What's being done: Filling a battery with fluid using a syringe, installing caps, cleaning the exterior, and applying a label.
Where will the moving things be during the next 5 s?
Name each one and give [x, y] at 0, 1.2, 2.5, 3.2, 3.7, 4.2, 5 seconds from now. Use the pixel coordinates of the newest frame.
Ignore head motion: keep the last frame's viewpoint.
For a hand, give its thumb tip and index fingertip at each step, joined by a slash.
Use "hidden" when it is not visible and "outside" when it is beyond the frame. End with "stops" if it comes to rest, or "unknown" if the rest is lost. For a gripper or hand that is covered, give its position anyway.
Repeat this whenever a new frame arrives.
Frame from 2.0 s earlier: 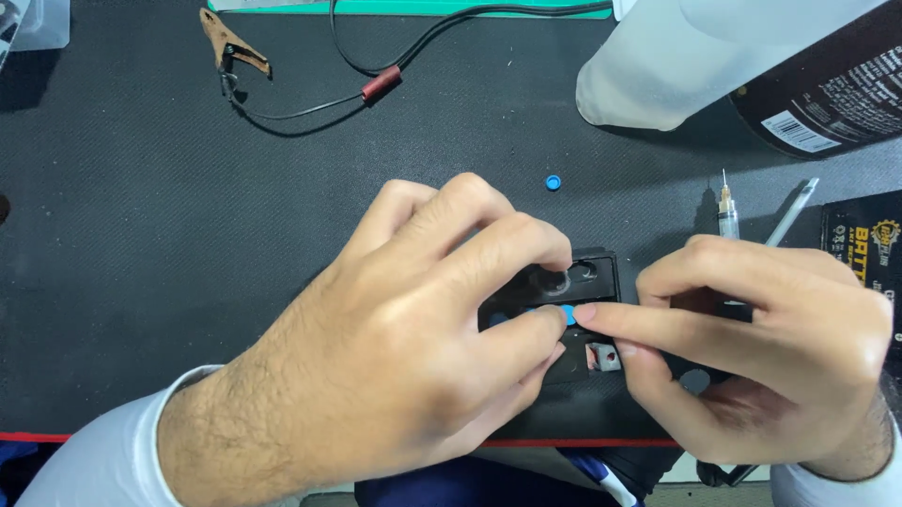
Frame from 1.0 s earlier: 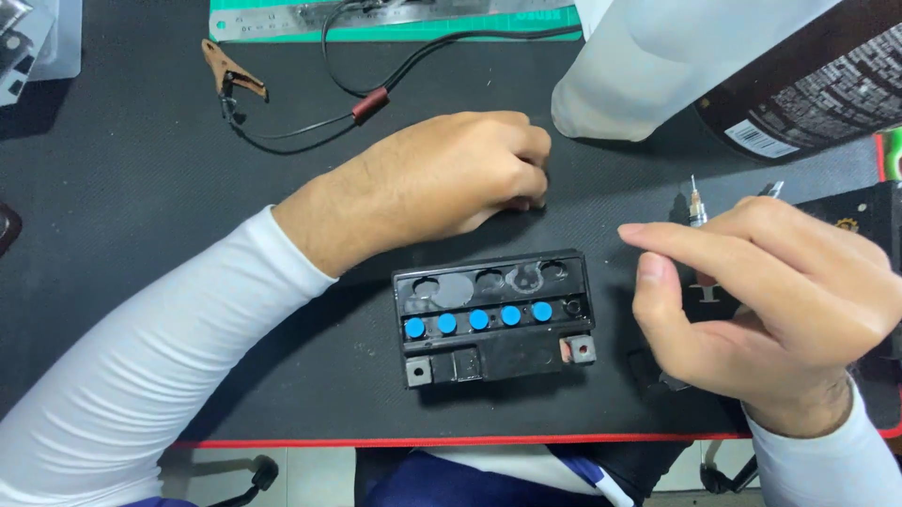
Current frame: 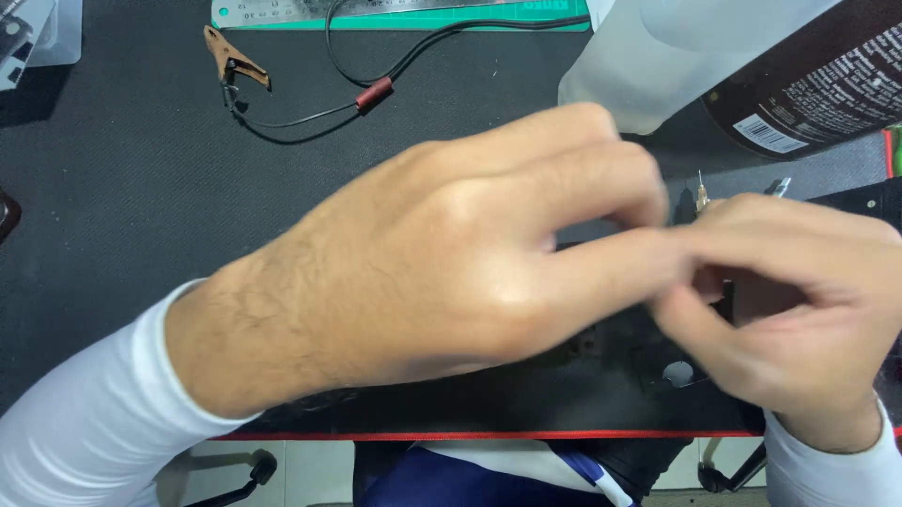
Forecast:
small black battery: [571, 349] [571, 349] [571, 349] [571, 349] [488, 320] [548, 325] [548, 336]
white tissue: [599, 11] [599, 11] [599, 11] [599, 11] [599, 11] [599, 11] outside
left hand: [635, 212]/[619, 256] [608, 276]/[537, 318] [584, 284]/[520, 326] [544, 396]/[579, 260] [451, 372]/[434, 253] [416, 280]/[497, 150] [519, 2]/outside
right hand: [642, 261]/[650, 261] [606, 297]/[615, 298] [616, 315]/[609, 309] [797, 270]/[775, 221] [547, 359]/[536, 210] [586, 364]/[577, 207] [585, 367]/[564, 217]

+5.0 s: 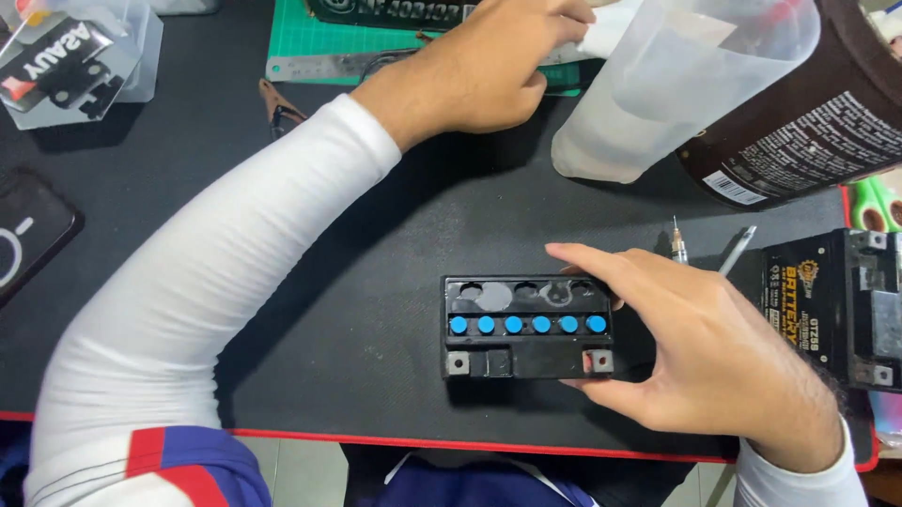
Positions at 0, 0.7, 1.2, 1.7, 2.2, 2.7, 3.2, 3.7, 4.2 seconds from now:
white tissue: [606, 31] [596, 252] [531, 311] [478, 288] [596, 275] [513, 298] [520, 295] [692, 282] [655, 237]
left hand: [523, 73]/[583, 41] [455, 333]/[594, 305] [434, 217]/[453, 212] [434, 224]/[455, 216] [428, 250]/[473, 223] [420, 302]/[489, 239] [398, 286]/[484, 219] [424, 431]/[510, 251] [436, 422]/[512, 256]
right hand: [571, 384]/[554, 249] [627, 258]/[637, 252] [553, 383]/[522, 361] [517, 395]/[478, 343] [656, 364]/[602, 336] [515, 401]/[464, 353] [546, 413]/[475, 349] [752, 318]/[732, 272] [678, 403]/[672, 358]

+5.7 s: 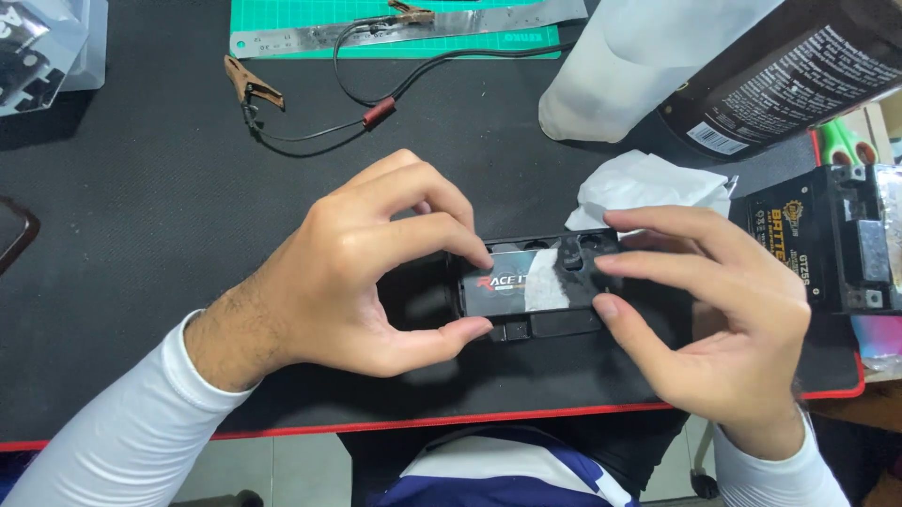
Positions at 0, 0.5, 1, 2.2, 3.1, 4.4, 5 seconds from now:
black battery cover with label: [538, 279] [539, 267] [539, 264] [564, 250] [567, 267] [547, 271] [552, 279]
left hand: [490, 318]/[481, 265] [479, 305]/[485, 247] [502, 272]/[526, 239] [566, 242]/[505, 245] [592, 249]/[585, 239] [508, 300]/[490, 255] [509, 309]/[477, 257]
right hand: [599, 279]/[604, 263] [592, 271]/[586, 239] [607, 264]/[572, 204] [602, 240]/[594, 230] [624, 263]/[605, 216] [611, 289]/[601, 241] [663, 190]/[600, 135]

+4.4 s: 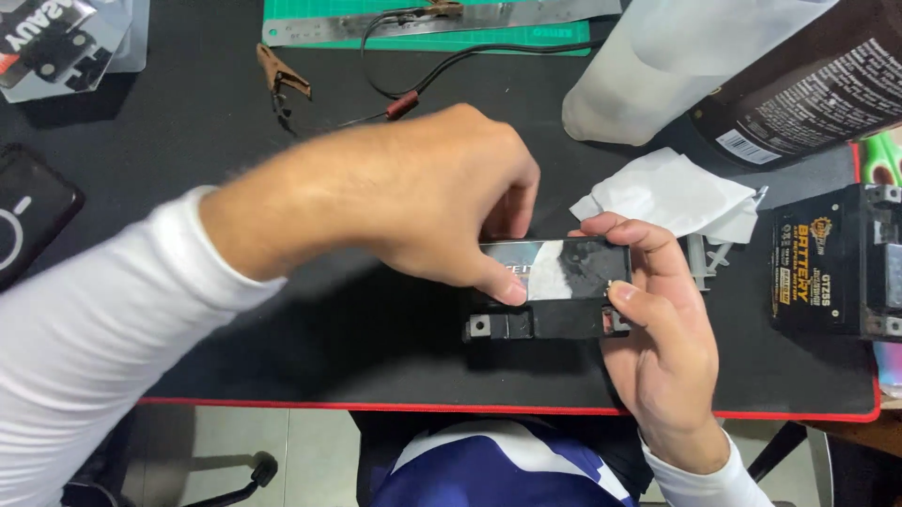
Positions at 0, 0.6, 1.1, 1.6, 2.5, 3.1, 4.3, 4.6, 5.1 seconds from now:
small black battery: [550, 296] [553, 298] [530, 314] [548, 296] [549, 294] [545, 283] [548, 280] stops
black battery cover with label: [550, 270] [549, 270] [503, 271] [545, 265] [545, 279] [544, 271] [545, 272] [545, 273] [545, 264]
left hand: [514, 294]/[500, 248] [515, 303]/[487, 250] [519, 298]/[449, 266] [535, 289]/[550, 244] [624, 255]/[637, 251] [603, 231]/[640, 229] [586, 242]/[638, 229] [590, 236]/[636, 236] [562, 213]/[609, 210]
right hand: [620, 290]/[614, 242] [663, 201]/[610, 140] [488, 159]/[480, 148] [613, 278]/[607, 196] [620, 286]/[617, 222] [618, 285]/[612, 223] [622, 245]/[604, 208] [615, 247]/[612, 217] [626, 243]/[612, 216]

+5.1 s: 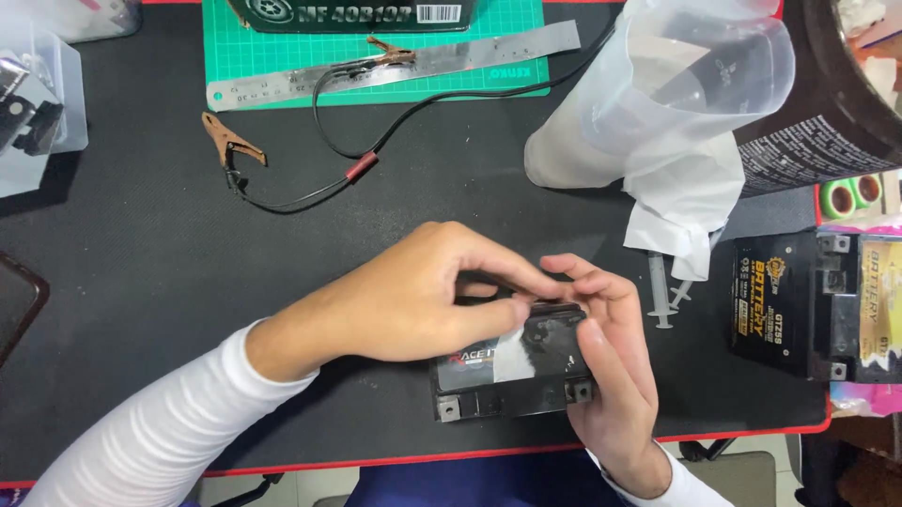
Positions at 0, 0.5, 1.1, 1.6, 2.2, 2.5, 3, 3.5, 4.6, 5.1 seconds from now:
small black battery: [512, 370] [518, 365] [514, 376] [513, 373] [515, 375] [514, 372] [513, 368] [532, 373] [512, 363] [509, 356]
black battery cover with label: [510, 352] [512, 349] [511, 360] [513, 361] [515, 357] [512, 353] [512, 350] [541, 360] [462, 305] [462, 305]
left hand: [522, 309]/[569, 297] [511, 363]/[530, 307] [557, 326]/[549, 328] [558, 324]/[547, 328] [545, 312]/[549, 331] [550, 298]/[539, 317] [577, 338]/[539, 313] [569, 327]/[526, 311] [598, 227]/[526, 231] [236, 109]/[178, 172]
right hand: [586, 328]/[574, 292] [581, 323]/[580, 313] [579, 332]/[567, 301] [580, 326]/[592, 305] [589, 328]/[609, 318] [591, 362]/[606, 318] [585, 362]/[612, 334] [598, 376]/[581, 351] [621, 382]/[678, 351] [513, 393]/[542, 294]

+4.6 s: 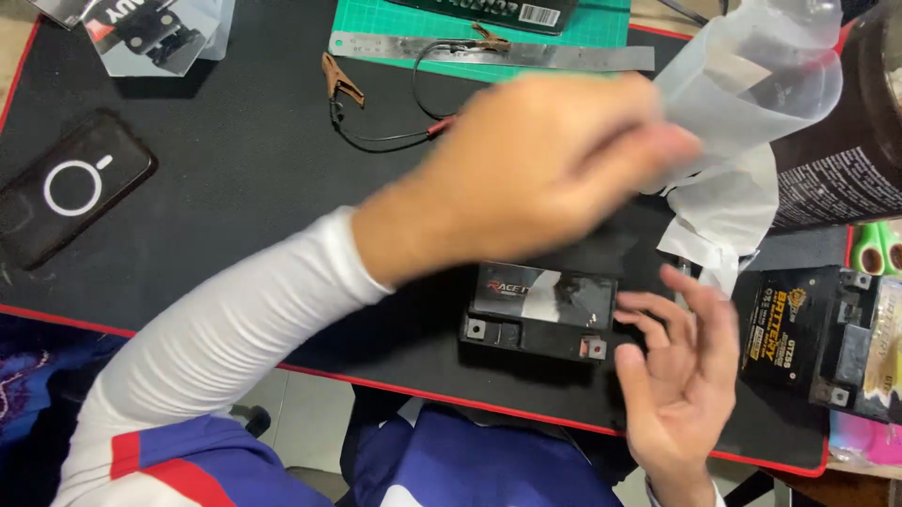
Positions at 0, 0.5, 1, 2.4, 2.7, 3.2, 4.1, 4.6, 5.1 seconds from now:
small black battery: [540, 313] [537, 311] [516, 276] [519, 269] stops
copper alligator clip with cable: [340, 80] [344, 85] [362, 56] [393, 161] [391, 165] [462, 197] [574, 277] [578, 286] [576, 311]
left hand: [667, 139]/[597, 160] [354, 54]/[293, 93] [366, 54]/[346, 72] [382, 157]/[401, 141] [371, 166]/[401, 129] [450, 169]/[451, 140] [573, 195]/[553, 215] [522, 213]/[565, 204] [559, 290]/[572, 267]
right hand: [636, 350]/[697, 320] [530, 350]/[578, 265] [513, 322]/[554, 235] [604, 252]/[636, 193] [516, 166]/[501, 137] [448, 178]/[452, 134] [591, 280]/[600, 215] [588, 285]/[594, 256] [593, 325]/[591, 279]

